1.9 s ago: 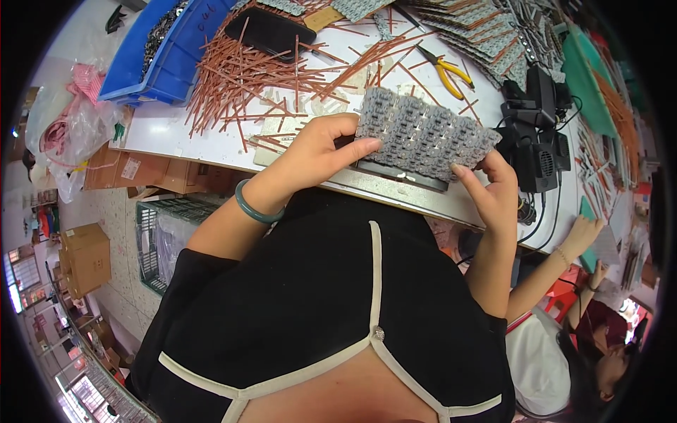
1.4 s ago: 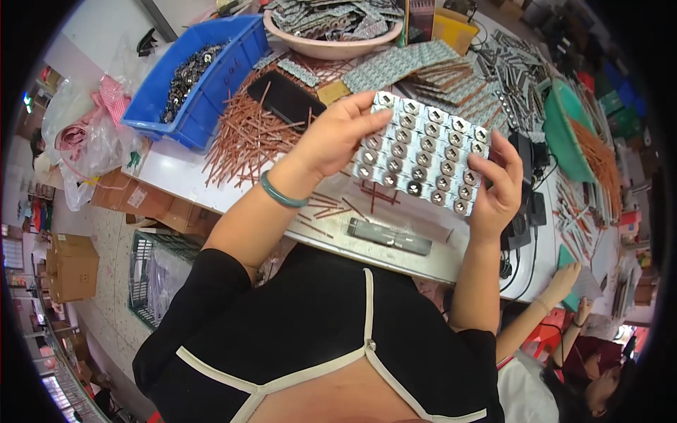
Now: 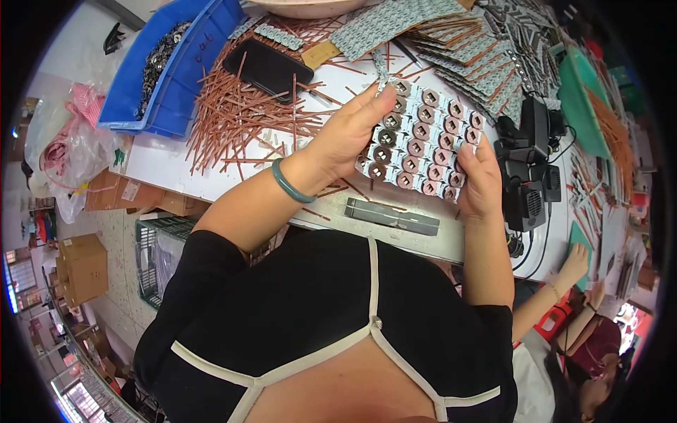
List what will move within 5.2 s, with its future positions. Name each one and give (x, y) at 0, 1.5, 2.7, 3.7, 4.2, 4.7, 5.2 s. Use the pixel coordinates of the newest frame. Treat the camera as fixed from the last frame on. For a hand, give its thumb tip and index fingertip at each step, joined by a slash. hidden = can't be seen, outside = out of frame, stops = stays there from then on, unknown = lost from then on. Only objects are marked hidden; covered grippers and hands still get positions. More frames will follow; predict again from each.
circuit board panel with round metal contacts: (421, 141) (398, 151) (416, 121) (418, 152) (418, 152) (414, 150) (422, 144)
left hand: (392, 89)/(419, 92) (397, 120)/(406, 121) (403, 112)/(405, 83) (399, 171)/(413, 143) (402, 164)/(412, 138) (392, 156)/(406, 130) (395, 146)/(416, 123)
right hand: (461, 146)/(454, 117) (461, 121)/(427, 136) (421, 140)/(418, 93) (421, 172)/(434, 142) (421, 180)/(435, 139) (431, 172)/(441, 144) (438, 166)/(450, 142)

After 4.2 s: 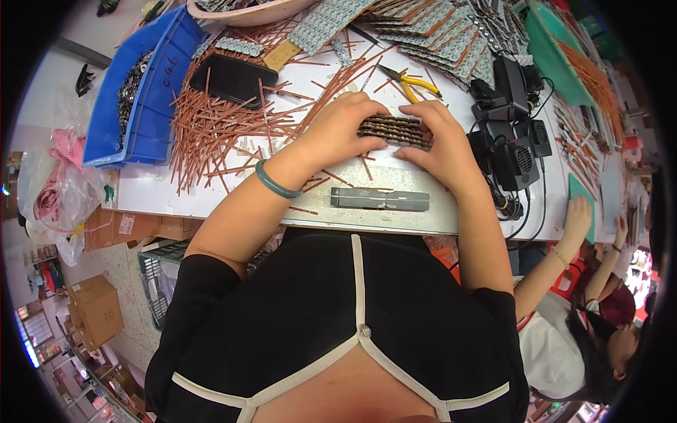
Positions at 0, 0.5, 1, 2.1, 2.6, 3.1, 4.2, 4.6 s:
circuit board panel with round metal contacts: (395, 130) (391, 129) (395, 121) (396, 130) (402, 134) (397, 136) (527, 32) hidden
left hand: (381, 146)/(386, 118) (369, 140)/(378, 111) (368, 129)/(384, 102) (396, 163)/(385, 158) (402, 150)/(390, 158) (386, 116)/(395, 133) (369, 102)/(373, 101) (388, 144)/(391, 124)
right hand: (403, 158)/(409, 115) (412, 148)/(416, 119) (416, 140)/(424, 113) (421, 117)/(411, 112) (433, 107)/(416, 108) (432, 109)/(415, 114) (547, 43)/(539, 36) (534, 1)/(544, 13)

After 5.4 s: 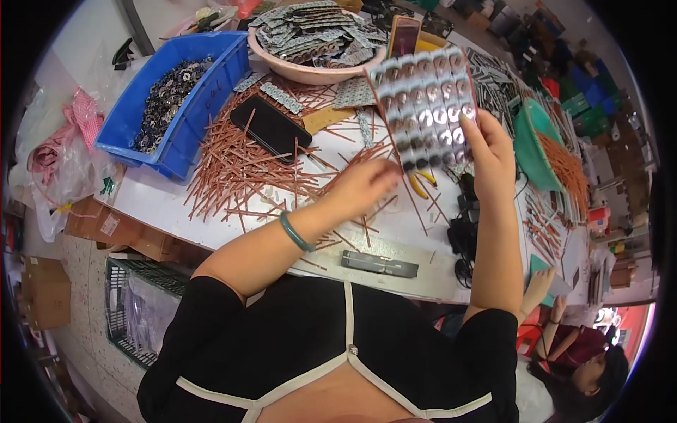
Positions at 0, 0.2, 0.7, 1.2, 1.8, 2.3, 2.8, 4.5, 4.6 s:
circuit board panel with round metal contacts: (426, 108) (434, 173) (412, 221) (402, 243) (402, 217) (393, 234) (398, 245) (406, 230) (407, 235)
left hand: (396, 180)/(397, 173) (372, 138)/(392, 150) (371, 236)/(360, 237) (365, 255)/(356, 249) (364, 220)/(363, 226) (354, 250)/(344, 250) (360, 256)/(353, 246) (357, 230)/(363, 209) (359, 235)/(364, 217)
right hand: (462, 120)/(457, 112) (472, 183)/(465, 171) (431, 253)/(436, 226) (421, 261)/(426, 252) (444, 245)/(441, 234) (426, 258)/(430, 253) (429, 266)/(434, 259) (432, 249)/(438, 226) (433, 248)/(439, 227)

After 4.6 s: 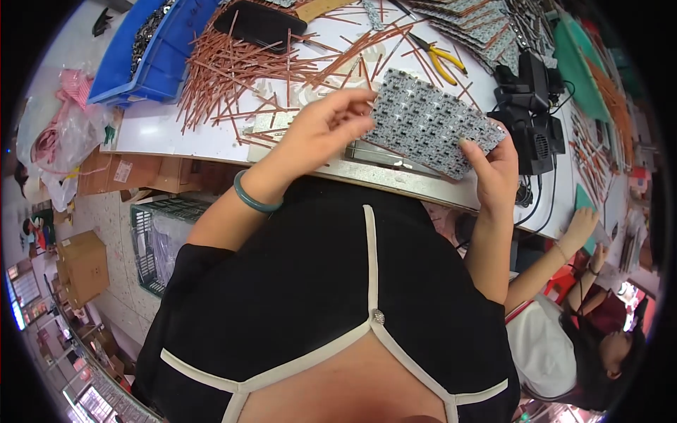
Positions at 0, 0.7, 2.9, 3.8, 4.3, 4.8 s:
circuit board panel with round metal contacts: (431, 124) (420, 123) (395, 89) (406, 117) (416, 45) (410, 22)
left hand: (365, 120)/(370, 99) (373, 131)/(353, 133) (348, 120)/(350, 100) (358, 126)/(352, 122) (355, 67)/(364, 46) (367, 39)/(371, 25)
right hand: (464, 144)/(471, 119) (446, 144)/(448, 130) (439, 124)/(437, 116) (429, 161)/(433, 152) (437, 104)/(433, 100) (460, 58)/(441, 62)

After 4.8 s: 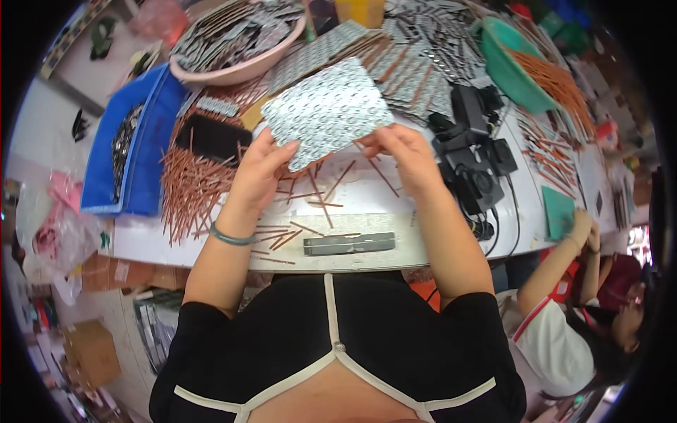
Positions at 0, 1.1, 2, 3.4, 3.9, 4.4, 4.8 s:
circuit board panel with round metal contacts: (327, 112) (366, 213) (357, 201) (334, 137) (346, 125) (344, 121) (338, 122)
left hand: (295, 142)/(297, 124) (318, 233)/(313, 227) (316, 225)/(311, 226) (309, 130)/(327, 126) (291, 122)/(305, 117) (285, 118)/(301, 109) (328, 169)/(338, 144)
right hand: (377, 131)/(364, 140) (395, 230)/(394, 219) (388, 219)/(386, 206) (362, 133)/(363, 111) (377, 115)/(380, 102) (389, 115)/(399, 96) (317, 159)/(331, 120)

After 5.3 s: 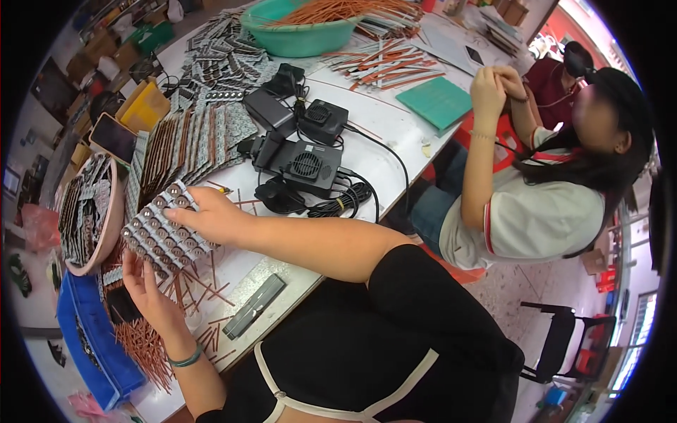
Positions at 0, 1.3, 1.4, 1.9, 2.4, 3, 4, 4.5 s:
circuit board panel with round metal contacts: (169, 229) (174, 242) (175, 244) (183, 259) (191, 264) (191, 261) (177, 243) (183, 259)
left hand: (145, 265)/(130, 250) (124, 271)/(137, 243) (126, 270)/(141, 245) (122, 269)/(145, 253) (139, 260)/(157, 240) (167, 256)/(169, 244) (142, 270)/(159, 248) (160, 266)/(139, 240)
right hand: (170, 216)/(166, 211) (190, 203)/(182, 192) (189, 208)/(184, 196) (191, 241)/(183, 221) (186, 251)/(179, 231) (184, 235)/(183, 231) (183, 249)/(176, 223) (201, 284)/(173, 249)

